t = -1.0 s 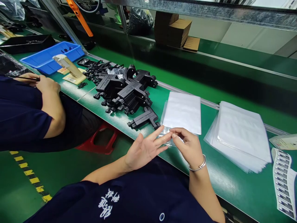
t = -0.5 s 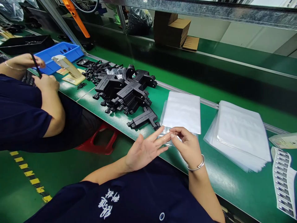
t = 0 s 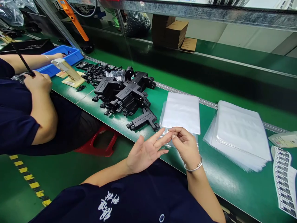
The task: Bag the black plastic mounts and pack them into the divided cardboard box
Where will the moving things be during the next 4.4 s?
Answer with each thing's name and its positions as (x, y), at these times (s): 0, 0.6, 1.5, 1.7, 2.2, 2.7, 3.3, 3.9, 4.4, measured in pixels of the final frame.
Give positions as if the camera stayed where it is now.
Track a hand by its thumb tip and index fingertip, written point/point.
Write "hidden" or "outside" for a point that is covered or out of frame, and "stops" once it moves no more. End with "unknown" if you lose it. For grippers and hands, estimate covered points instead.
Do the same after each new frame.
left hand: (144, 133)/(166, 129) (161, 132)/(160, 123) (163, 131)/(162, 124) (163, 131)/(162, 124) (164, 131)/(162, 124) (163, 137)/(161, 125) (164, 139)/(164, 127) (158, 128)/(166, 125) (161, 147)/(162, 122)
right hand: (170, 135)/(168, 131) (162, 137)/(161, 132) (163, 133)/(162, 132) (163, 133)/(162, 132) (165, 134)/(164, 130) (168, 134)/(164, 134) (169, 135)/(166, 137) (172, 134)/(170, 135) (169, 135)/(165, 133)

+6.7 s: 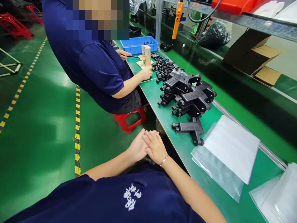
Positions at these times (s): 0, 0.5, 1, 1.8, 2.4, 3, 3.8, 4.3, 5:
black plastic mount: (191, 128) (191, 128) (191, 128) (191, 128) (191, 128) (191, 128) (191, 128) (196, 130) (250, 191)
thick stack of plastic bags: (281, 201) (281, 201) (281, 201) (281, 201) outside (294, 211) outside stops
left hand: (143, 128)/(154, 128) (148, 134)/(154, 131) (202, 161)/(210, 156) outside outside (278, 198)/(281, 182) (258, 208)/(270, 205) (190, 133)/(188, 127) (265, 182)/(246, 174)
right hand: (146, 145)/(144, 135) (133, 158)/(129, 142) outside/(261, 207) outside outside outside outside (261, 215)/(249, 204) (256, 215)/(272, 203)

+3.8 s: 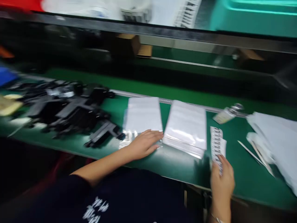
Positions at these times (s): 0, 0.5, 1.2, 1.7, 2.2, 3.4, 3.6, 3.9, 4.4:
black plastic mount: (105, 131) (109, 128) (141, 141) (144, 141) (142, 142) (141, 144) stops
left hand: (156, 143)/(162, 134) (103, 136)/(101, 131) (132, 133)/(141, 131) (134, 138)/(138, 132) (128, 136)/(137, 131) (126, 139)/(135, 130) (130, 146)/(134, 133) (132, 145)/(134, 132) (129, 140)/(132, 133)
right hand: (214, 162)/(213, 156) (156, 147)/(155, 145) (152, 151)/(151, 137) (164, 142)/(162, 142) (161, 146)/(163, 136) (162, 154)/(163, 144) (166, 149)/(165, 146) (164, 149)/(164, 142) (161, 151)/(161, 142)

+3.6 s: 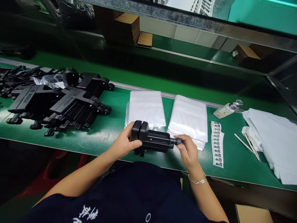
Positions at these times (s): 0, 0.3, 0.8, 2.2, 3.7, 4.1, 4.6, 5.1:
black plastic mount: (152, 139) (152, 139) (150, 139) (159, 130) (165, 142) (169, 138) (159, 134) (148, 140)
left hand: (144, 141)/(143, 127) (145, 139)/(143, 127) (141, 135)/(141, 127) (144, 122)/(148, 121) (160, 126)/(164, 120) (148, 153)/(156, 127) (140, 126)/(148, 130) (149, 123)/(156, 126)
right hand: (178, 143)/(174, 140) (175, 143)/(173, 136) (172, 145)/(171, 136) (176, 130)/(175, 131) unknown

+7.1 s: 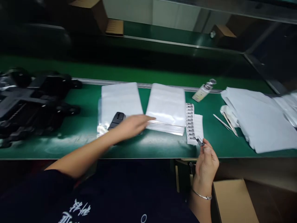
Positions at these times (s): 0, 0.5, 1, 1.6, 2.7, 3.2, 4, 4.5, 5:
black plastic mount: (117, 123) (136, 131) (138, 132) (135, 131) (132, 131) (141, 124) (158, 139) (174, 146) (157, 139)
small barcode label: (200, 142) (129, 132) (130, 132) (129, 133) (129, 132) hidden hidden hidden hidden
left hand: (150, 127)/(154, 121) (122, 127)/(127, 119) (121, 127)/(127, 119) (119, 128)/(123, 119) (103, 128)/(111, 126) (124, 142)/(127, 133) (104, 138)/(116, 132) (113, 137)/(118, 131) (112, 128)/(110, 132)
right hand: (206, 147)/(203, 145) (132, 128)/(133, 133) (132, 127)/(134, 131) (131, 128)/(133, 132) (133, 136)/(132, 124) (135, 123)/(136, 121) (152, 134)/(152, 125) (164, 138)/(160, 133) unknown

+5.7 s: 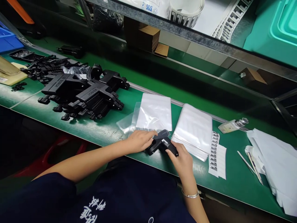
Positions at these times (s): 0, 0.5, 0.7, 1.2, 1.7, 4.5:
black plastic mount: (162, 142) (158, 149) (157, 150) (156, 132) (134, 160) hidden
small barcode label: (165, 143) hidden hidden hidden (134, 165) hidden
clear plastic bag: (142, 124) (144, 153) (151, 155) (156, 138) (168, 174) hidden
left hand: (150, 138)/(155, 135) (172, 136)/(178, 131) (174, 135)/(180, 131) (182, 166)/(189, 166) (144, 161)/(157, 151) (101, 94)/(95, 91)
right hand: (168, 150)/(171, 143) (165, 152)/(167, 144) (166, 156)/(167, 150) (164, 144)/(163, 134) (147, 162)/(145, 155) unknown

